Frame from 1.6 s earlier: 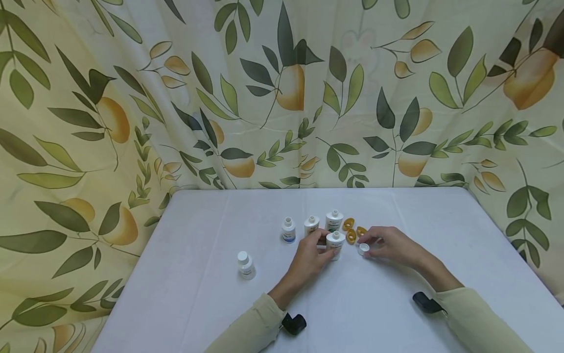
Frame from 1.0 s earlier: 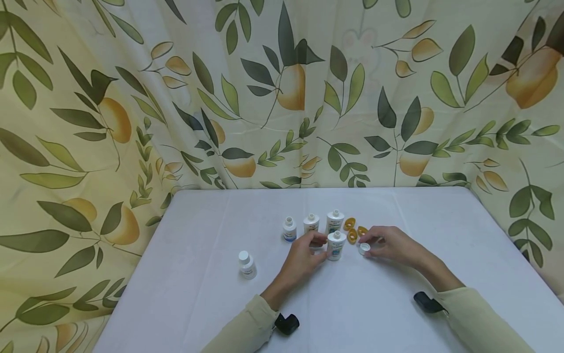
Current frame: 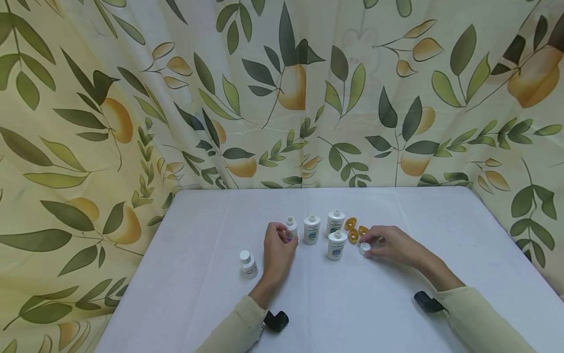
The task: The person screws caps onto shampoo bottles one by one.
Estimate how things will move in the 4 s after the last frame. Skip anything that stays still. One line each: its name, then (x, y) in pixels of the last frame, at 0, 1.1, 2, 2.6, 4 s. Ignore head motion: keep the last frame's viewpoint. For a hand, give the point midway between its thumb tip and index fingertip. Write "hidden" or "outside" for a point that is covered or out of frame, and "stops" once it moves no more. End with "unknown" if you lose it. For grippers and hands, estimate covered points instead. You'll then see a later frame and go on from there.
small white bottle with blue label: (291, 229) (291, 229) (290, 219) (288, 209) (289, 209)
white screw cap: (365, 249) (365, 249) (365, 248) (364, 243) (349, 216)
left hand: (302, 233) (305, 230) (303, 222) (301, 213) (301, 214)
right hand: (372, 248) (372, 248) (373, 248) (371, 244) (355, 217)

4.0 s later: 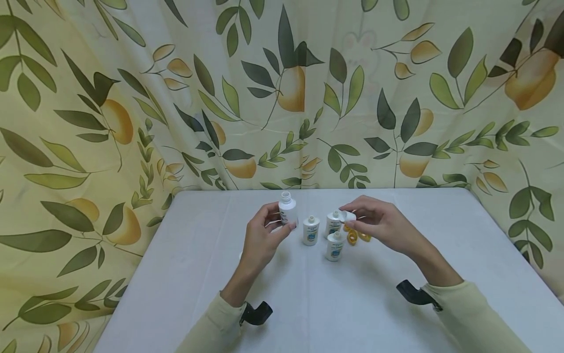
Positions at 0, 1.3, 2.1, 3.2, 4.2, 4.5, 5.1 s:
small white bottle with blue label: (288, 210) (311, 224) (319, 227) stops
white screw cap: (348, 217) (332, 208) (325, 207) stops
left hand: (300, 215) (321, 227) (328, 229) stops
right hand: (354, 218) (341, 208) (335, 208) (335, 208) (335, 209) (336, 210) (330, 211)

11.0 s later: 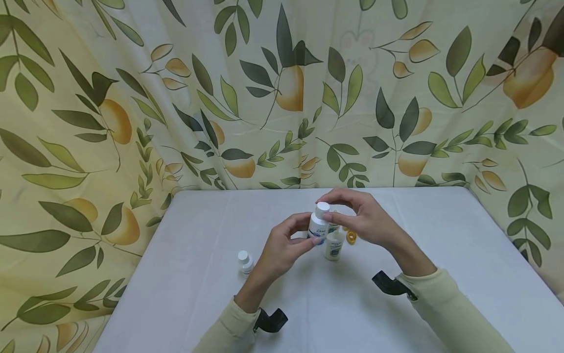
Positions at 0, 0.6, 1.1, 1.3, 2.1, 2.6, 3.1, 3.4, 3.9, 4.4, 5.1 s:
small white bottle with blue label: (319, 227) (315, 226) (312, 224) (312, 226) (300, 237) (292, 243) (280, 248) (276, 251) (272, 257) (269, 263) (267, 262)
white screw cap: (323, 209) (318, 209) (318, 207) (317, 207) (300, 225) (292, 232) (283, 237) (278, 241) (271, 248) (268, 253) (265, 253)
left hand: (327, 227) (327, 228) (326, 225) (325, 226) (315, 233) (305, 240) (294, 245) (289, 249) (283, 255) (279, 260) (277, 260)
right hand: (332, 211) (327, 212) (325, 211) (323, 211) (308, 229) (299, 236) (289, 238) (285, 243) (278, 248) stops

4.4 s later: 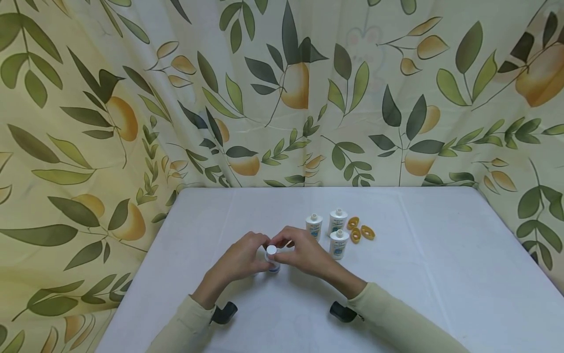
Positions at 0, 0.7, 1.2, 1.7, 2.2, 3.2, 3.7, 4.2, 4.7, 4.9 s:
left hand: (283, 258) (281, 259) (289, 249) (299, 235) (307, 227) (321, 218) (328, 219) (325, 221) (328, 220) (333, 224)
right hand: (279, 251) (280, 250) (287, 245) (303, 237) (319, 228) (349, 217) (352, 219) (353, 220) (356, 222) (358, 225)

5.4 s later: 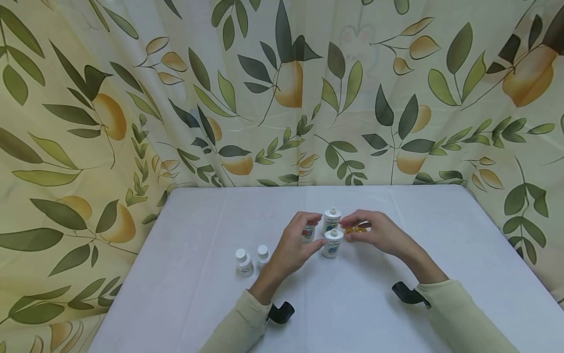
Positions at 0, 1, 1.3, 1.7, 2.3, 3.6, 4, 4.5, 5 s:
left hand: (334, 229) (341, 235) (342, 238) (344, 241) (343, 244) (342, 246) (343, 247) (343, 248) (341, 244)

